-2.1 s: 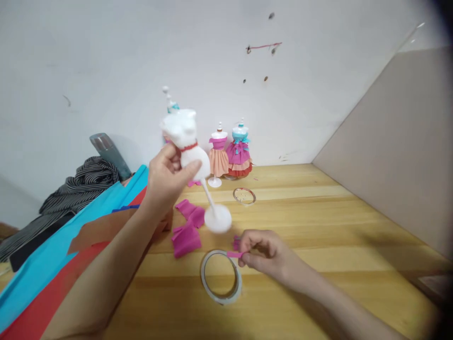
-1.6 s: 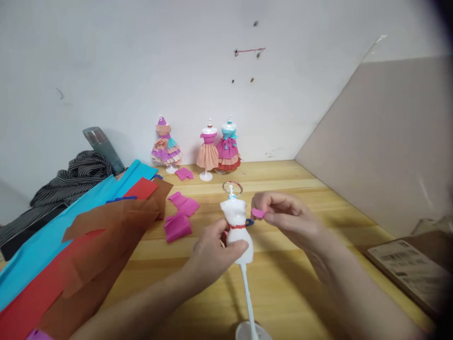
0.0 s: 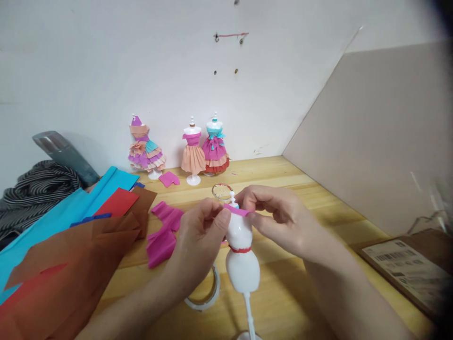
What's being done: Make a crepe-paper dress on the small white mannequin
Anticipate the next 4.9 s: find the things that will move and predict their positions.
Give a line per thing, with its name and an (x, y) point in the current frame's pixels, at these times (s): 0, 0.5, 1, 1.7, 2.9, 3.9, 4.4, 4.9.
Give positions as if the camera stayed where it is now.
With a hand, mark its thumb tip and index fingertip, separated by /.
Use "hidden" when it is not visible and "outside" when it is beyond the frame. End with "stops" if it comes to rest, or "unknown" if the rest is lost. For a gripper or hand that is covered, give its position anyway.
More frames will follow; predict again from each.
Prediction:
white mannequin with red waistband: (241, 252) (247, 251) (246, 249) (246, 250) (249, 260) (240, 255) (241, 259) (238, 239)
narrow pink crepe-paper strip: (237, 211) (244, 208) (243, 207) (239, 206) (242, 214) (232, 210) (232, 214) (237, 197)
left hand: (234, 209)/(231, 223) (235, 199)/(232, 224) (234, 204)/(234, 213) (229, 204)/(229, 219) (239, 212)/(232, 221) (229, 208)/(224, 218) (231, 211)/(226, 217) (220, 208)/(224, 201)
right hand: (246, 215)/(259, 221) (254, 212)/(266, 215) (251, 210)/(264, 214) (247, 205)/(261, 213) (238, 216)/(241, 212) (236, 207)/(234, 197) (232, 216)/(238, 222) (239, 201)/(241, 207)

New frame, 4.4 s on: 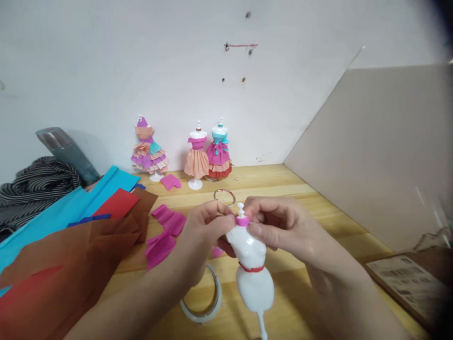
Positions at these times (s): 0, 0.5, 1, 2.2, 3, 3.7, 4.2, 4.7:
white mannequin with red waistband: (252, 270) (249, 249) (245, 272) (255, 269) (261, 278) (240, 245) (243, 225) (217, 204)
narrow pink crepe-paper strip: (242, 222) (247, 204) (245, 222) (250, 219) (256, 228) (235, 203) (245, 179) (279, 179)
left hand: (241, 219)/(234, 224) (230, 215)/(234, 207) (248, 223)/(242, 203) (259, 228)/(242, 223) (262, 232)/(244, 229) (242, 213)/(229, 198) (169, 167)/(174, 165) (138, 171)/(143, 169)
right hand: (244, 224)/(248, 230) (251, 209)/(251, 214) (241, 227)/(247, 208) (253, 216)/(258, 223) (260, 221)/(256, 225) (269, 203)/(243, 216) (243, 217)/(236, 206) (208, 195)/(212, 192)

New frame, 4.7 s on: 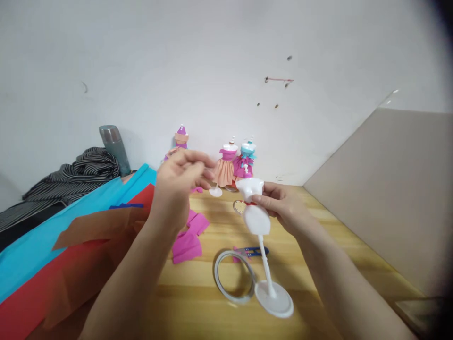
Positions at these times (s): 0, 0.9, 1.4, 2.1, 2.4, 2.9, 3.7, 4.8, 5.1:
white mannequin with red waistband: (254, 208) (346, 233) (277, 184) (218, 170) (214, 171) (221, 172) (212, 171) (209, 163) (209, 163)
narrow pink crepe-paper strip: (335, 194) (363, 204) (294, 148) hidden hidden hidden (215, 152) (208, 147) (208, 147)
roll of white tape: (234, 276) (234, 276) (220, 313) (213, 302) stops
left hand: (205, 167)/(209, 167) (219, 254)/(224, 264) (228, 287)/(230, 298) (218, 260)/(221, 271) (220, 259)/(222, 270) (200, 222)/(204, 226) (198, 206)/(199, 210) (209, 202)/(202, 209) (218, 204)/(208, 213)
right hand: (248, 198)/(248, 197) (364, 222)/(365, 226) (282, 172)/(285, 173) (222, 165)/(229, 168) (217, 168)/(223, 169) (222, 186)/(222, 174) (196, 192)/(196, 189) (254, 164)/(250, 164) (251, 137)/(252, 138)

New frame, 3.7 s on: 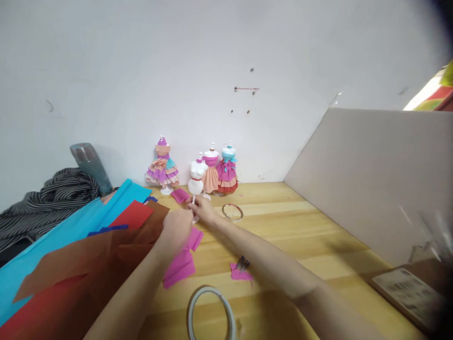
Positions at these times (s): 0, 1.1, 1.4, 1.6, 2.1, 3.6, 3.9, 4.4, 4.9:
narrow pink crepe-paper strip: (199, 161) (190, 157) stops
mannequin in tiered dress with turquoise top: (227, 171) (227, 171) (227, 171) (226, 172) (240, 165) (254, 215) (252, 214) (240, 216) (238, 216)
blue thread snips: (242, 263) (242, 263) (242, 263) (242, 263) (242, 263) (242, 263) (242, 263) (252, 259) (281, 277)
left hand: (187, 218)/(189, 222) (198, 212)/(192, 220) (207, 214)/(197, 224) (207, 218)/(200, 224) (202, 213)/(196, 223) (246, 179)/(242, 178) (247, 180)/(246, 183) (241, 177)/(244, 180) (242, 175)/(244, 177)
right hand: (185, 203)/(184, 200) (237, 168)/(233, 169) (231, 143)/(232, 143) (227, 145)/(230, 146) (247, 131)/(248, 134) (246, 183)/(225, 192) (276, 178)/(247, 175) (259, 259)/(248, 254) (283, 280)/(280, 284)

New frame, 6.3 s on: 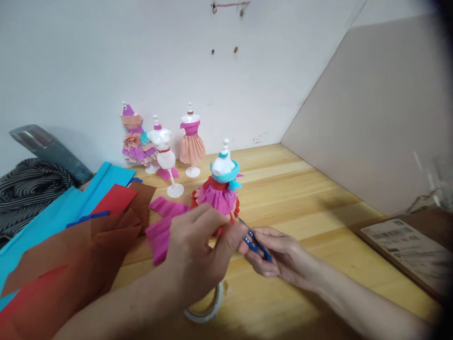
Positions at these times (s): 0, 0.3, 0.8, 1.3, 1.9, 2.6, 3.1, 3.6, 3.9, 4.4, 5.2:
blue thread snips: (255, 244) (252, 249) (276, 220) (272, 154) (263, 154) (260, 161) (259, 171) (248, 170) stops
left hand: (235, 220)/(233, 234) (242, 246)/(239, 251) (238, 252)/(210, 272) (218, 181)/(209, 204) (225, 154)/(224, 153) (219, 151)/(215, 149) (214, 150)/(213, 152) (215, 152)/(213, 153) (216, 150)/(216, 152) (218, 150)/(218, 152) (219, 151)/(221, 154)
right hand: (251, 233)/(245, 253) (251, 239)/(244, 262) (283, 209)/(263, 230) (271, 162)/(256, 160) (258, 163)/(248, 160) (258, 169)/(249, 167) (260, 177)/(254, 178) (243, 177)/(243, 177) (241, 179)/(239, 176) (240, 176)/(239, 173) (243, 178)/(241, 176)

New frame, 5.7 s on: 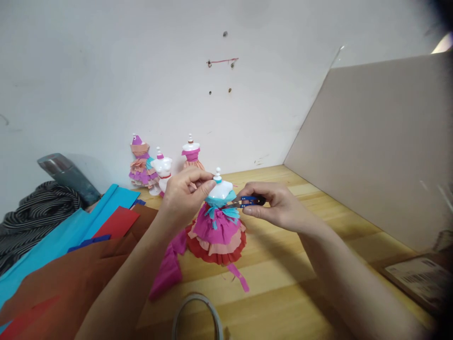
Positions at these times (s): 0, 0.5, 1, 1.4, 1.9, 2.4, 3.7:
mannequin in tiered dress with turquoise top: (217, 223) (217, 223) (217, 223) (215, 221) (212, 224) (215, 219) (208, 242)
blue thread snips: (245, 202) (245, 200) (249, 200) (257, 197) (260, 198) (289, 198) (294, 245)
left hand: (213, 181)/(214, 183) (214, 182)/(215, 182) (212, 181)/(214, 183) (208, 179)/(210, 183) (203, 182)/(204, 186) (186, 172)/(181, 185) (186, 189)/(181, 199)
right hand: (239, 209)/(238, 205) (238, 208)/(238, 206) (242, 207)/(243, 207) (252, 206)/(252, 204) (257, 207)/(257, 204) (289, 209)/(279, 194) (303, 243)/(276, 246)

